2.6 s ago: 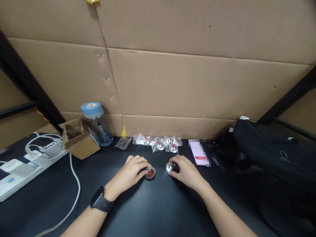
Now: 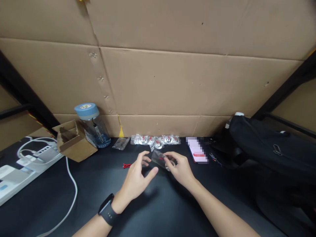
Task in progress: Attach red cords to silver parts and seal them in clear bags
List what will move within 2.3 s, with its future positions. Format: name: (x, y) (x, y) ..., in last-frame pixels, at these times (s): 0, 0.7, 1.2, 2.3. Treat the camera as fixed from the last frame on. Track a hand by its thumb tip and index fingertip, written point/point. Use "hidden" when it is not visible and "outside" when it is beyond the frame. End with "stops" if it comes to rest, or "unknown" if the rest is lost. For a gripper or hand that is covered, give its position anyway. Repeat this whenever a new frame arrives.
small clear plastic bag: (159, 159) (164, 160) (154, 155) (123, 141)
silver disc with red cord: (162, 160) (157, 166) (158, 169) (159, 169)
left hand: (154, 168)/(150, 153) (151, 170)/(151, 162) (151, 166)/(149, 157) (123, 136)/(129, 134)
right hand: (166, 158)/(163, 156) (172, 158)/(171, 153) (163, 170)/(158, 157) (167, 169)/(159, 161)

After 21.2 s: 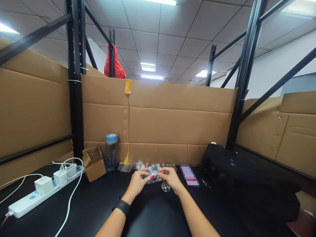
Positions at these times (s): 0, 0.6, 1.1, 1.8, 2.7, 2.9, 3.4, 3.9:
silver metal disc: (153, 173) (152, 175) (155, 176) (154, 180) (153, 189) (152, 187) (152, 180) (164, 184)
stack of silver discs: (166, 187) (166, 187) (166, 187) (166, 187) (152, 191) (152, 189) (159, 188) (164, 187)
short red cord: (152, 177) (153, 179) (153, 178) (155, 178) (157, 186) (155, 183) (153, 178) (133, 182)
left hand: (152, 176)/(152, 175) (151, 176)/(148, 177) (154, 177)/(154, 175) (154, 179)/(155, 180) (142, 179)/(143, 181) (144, 181)/(145, 184) (150, 180)/(151, 183) (130, 182)/(130, 184)
right hand: (158, 174)/(158, 172) (158, 180)/(159, 168) (153, 184)/(153, 172) (153, 184)/(153, 176) (154, 193)/(153, 187) (153, 186)/(152, 187) (150, 180)/(152, 178) (162, 189)/(162, 180)

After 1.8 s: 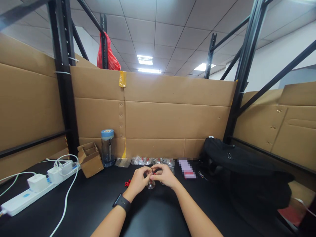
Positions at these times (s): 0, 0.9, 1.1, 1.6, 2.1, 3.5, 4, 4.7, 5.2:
small clear plastic bag: hidden hidden hidden hidden hidden (148, 168) (125, 162) (127, 160) (128, 161)
silver metal disc: (152, 174) (152, 183) (150, 181) (150, 174) (162, 178) hidden (163, 180) stops
stack of silver discs: (151, 184) (150, 185) (150, 183) (157, 181) (162, 180) hidden (163, 181) stops
short red cord: (153, 172) (155, 179) (153, 177) (151, 172) (131, 177) hidden hidden hidden hidden
left hand: (152, 173)/(153, 174) (140, 173)/(142, 175) (142, 176)/(143, 178) (148, 174)/(149, 177) (128, 177)/(129, 179) (147, 171)/(150, 171) (125, 158)/(123, 161) (130, 164)/(130, 157) (128, 167)/(130, 158)
right hand: (151, 178)/(151, 170) (152, 186)/(151, 181) (151, 179)/(151, 181) (148, 175)/(150, 172) (160, 183)/(160, 174) (153, 170)/(149, 169) (164, 165)/(161, 161) (164, 169)/(161, 164) (171, 168)/(167, 161)

